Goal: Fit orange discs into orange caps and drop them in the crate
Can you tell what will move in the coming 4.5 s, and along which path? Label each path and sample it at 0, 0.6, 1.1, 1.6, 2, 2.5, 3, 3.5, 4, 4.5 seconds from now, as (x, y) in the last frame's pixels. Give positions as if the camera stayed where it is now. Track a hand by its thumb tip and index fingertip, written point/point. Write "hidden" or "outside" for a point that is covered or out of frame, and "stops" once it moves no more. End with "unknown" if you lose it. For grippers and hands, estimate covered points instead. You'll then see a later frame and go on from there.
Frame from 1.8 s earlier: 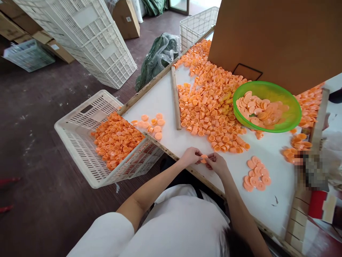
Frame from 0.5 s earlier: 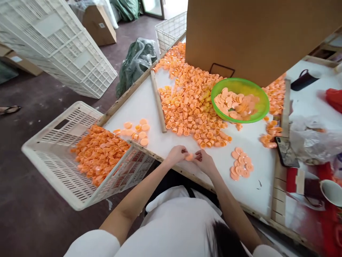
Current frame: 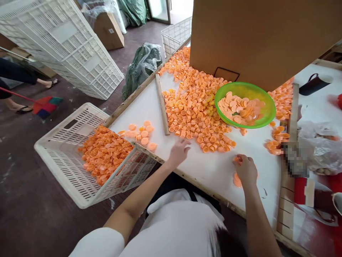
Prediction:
orange cap: hidden (196, 155) (193, 161) (192, 162) (192, 161) (193, 160) (192, 161) (155, 145) (154, 140) (154, 140)
orange disc: (237, 159) (233, 161) (219, 162) (194, 158) (193, 157) (193, 159) (192, 160) hidden hidden hidden
orange cap: hidden hidden hidden hidden hidden hidden hidden hidden (180, 135) (189, 152)
orange disc: hidden hidden hidden hidden hidden hidden hidden hidden (241, 157) (248, 155)
left hand: (188, 147)/(190, 144) (194, 154)/(198, 154) (186, 159)/(189, 159) (195, 158)/(191, 158) (194, 158)/(191, 159) (194, 160)/(191, 159) (193, 160)/(190, 159) (157, 141)/(156, 135) (183, 137)/(181, 132) (186, 156)/(192, 147)
right hand: (236, 161)/(238, 157) (230, 161)/(234, 158) (217, 162)/(219, 163) (193, 158)/(196, 160) (192, 158)/(195, 159) (191, 163)/(195, 160) (190, 156)/(194, 158) (232, 157)/(233, 156) (237, 156)/(240, 152) (252, 155)/(249, 151)

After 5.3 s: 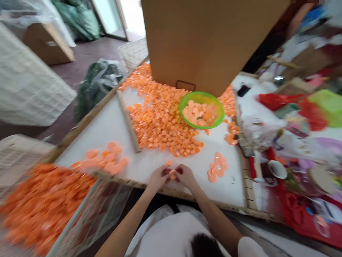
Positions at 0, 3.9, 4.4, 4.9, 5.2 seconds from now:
orange cap: (172, 176) (175, 170) stops
orange disc: (174, 173) (177, 168) stops
right hand: (173, 173)/(174, 172) (175, 172)/(174, 169) (176, 172)/(176, 166) (177, 169)/(178, 166) (176, 171)/(179, 169)

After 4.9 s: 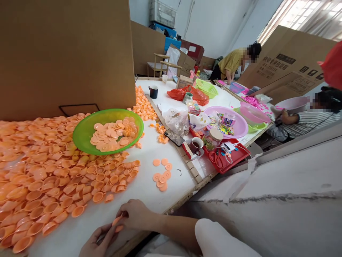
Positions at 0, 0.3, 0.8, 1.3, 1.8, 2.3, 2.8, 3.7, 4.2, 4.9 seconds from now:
orange cap: (118, 226) (118, 226) (118, 224) (119, 228) outside outside stops
orange cap: hidden hidden hidden hidden hidden (72, 226) (111, 230) (113, 236) (113, 235) outside
orange disc: hidden hidden hidden hidden hidden (156, 179) (123, 218) (109, 232) (109, 232) hidden
left hand: (115, 226)/(114, 227) (117, 223)/(115, 223) (119, 224)/(116, 223) (118, 224)/(113, 229) outside (77, 225)/(79, 226) (104, 233)/(105, 232) (108, 231)/(107, 235) (108, 233)/(107, 237) outside
right hand: (115, 225)/(116, 219) (116, 228)/(120, 220) (116, 233)/(120, 220) (114, 223)/(123, 217) (141, 192)/(141, 189) (154, 181)/(155, 181) (123, 216)/(125, 210) (109, 233)/(113, 229) (109, 236)/(112, 233) (133, 191)/(135, 191)

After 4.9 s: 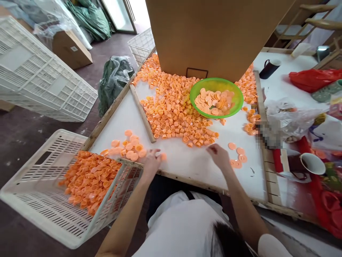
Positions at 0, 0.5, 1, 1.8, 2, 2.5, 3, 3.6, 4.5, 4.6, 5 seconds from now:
orange cap: (162, 156) (149, 157) (149, 157) (149, 157) (149, 157) (149, 157) (149, 157) hidden hidden hidden hidden
orange cap: hidden (189, 146) (185, 161) (185, 163) (185, 164) (185, 159) (185, 162) (152, 153) (145, 161) stops
orange disc: hidden (229, 148) (190, 159) (184, 159) (184, 159) (185, 157) (184, 160) hidden hidden hidden hidden
orange disc: hidden hidden hidden hidden hidden hidden hidden hidden (213, 152) (201, 157) (190, 160)
left hand: (161, 154)/(161, 151) (193, 147)/(191, 145) (183, 163)/(184, 158) (184, 161)/(183, 160) (184, 162)/(183, 161) (185, 159)/(182, 160) (185, 160)/(182, 161) (153, 152)/(151, 147) (191, 158)/(190, 162) (189, 156)/(188, 161) (185, 157)/(185, 157)
right hand: (209, 149)/(209, 150) (228, 148)/(228, 146) (192, 159)/(194, 159) (184, 160)/(187, 160) (185, 160)/(187, 160) (184, 160)/(187, 159) (183, 157)/(186, 158) (227, 144)/(229, 144) (212, 149)/(213, 147) (202, 155)/(203, 152) (191, 159)/(194, 157)

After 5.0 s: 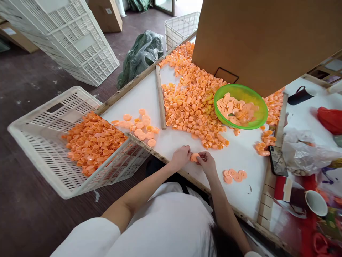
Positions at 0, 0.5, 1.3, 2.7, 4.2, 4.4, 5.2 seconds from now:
orange cap: hidden hidden hidden (173, 135) (192, 159) stops
orange disc: hidden hidden hidden (236, 171) (193, 154) stops
left hand: (191, 152)/(190, 152) (194, 157)/(192, 159) (191, 159)/(191, 159) (174, 137)/(176, 133) (192, 156)/(193, 151) (193, 160)/(192, 156) (194, 157)/(192, 156)
right hand: (197, 156)/(200, 155) (193, 158)/(196, 158) (190, 162)/(194, 159) (236, 169)/(239, 169) (194, 156)/(196, 154) (194, 159)/(196, 158) (193, 156)/(196, 159)

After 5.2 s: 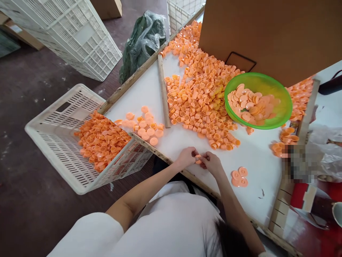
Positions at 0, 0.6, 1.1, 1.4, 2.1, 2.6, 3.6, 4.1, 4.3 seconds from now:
orange cap: (198, 161) (198, 159) (174, 145) hidden hidden hidden hidden hidden hidden
orange cap: hidden hidden hidden hidden (213, 146) (198, 150) (194, 158) (194, 156) (173, 145)
orange disc: hidden hidden hidden hidden (233, 159) (228, 163) (195, 155) (195, 155) hidden
left hand: (200, 159)/(198, 158) (199, 157)/(198, 154) (171, 148)/(177, 142) (174, 139)/(177, 134) (215, 149)/(215, 143) (199, 159)/(202, 153) (196, 157)/(193, 155) (193, 155)/(192, 155) (172, 144)/(172, 139)
right hand: (199, 157)/(202, 160) (199, 155)/(201, 158) (222, 159)/(222, 160) (246, 169)/(251, 167) (237, 159)/(236, 159) (230, 164)/(231, 160) (193, 155)/(198, 155) (194, 158)/(198, 155) (225, 165)/(229, 162)

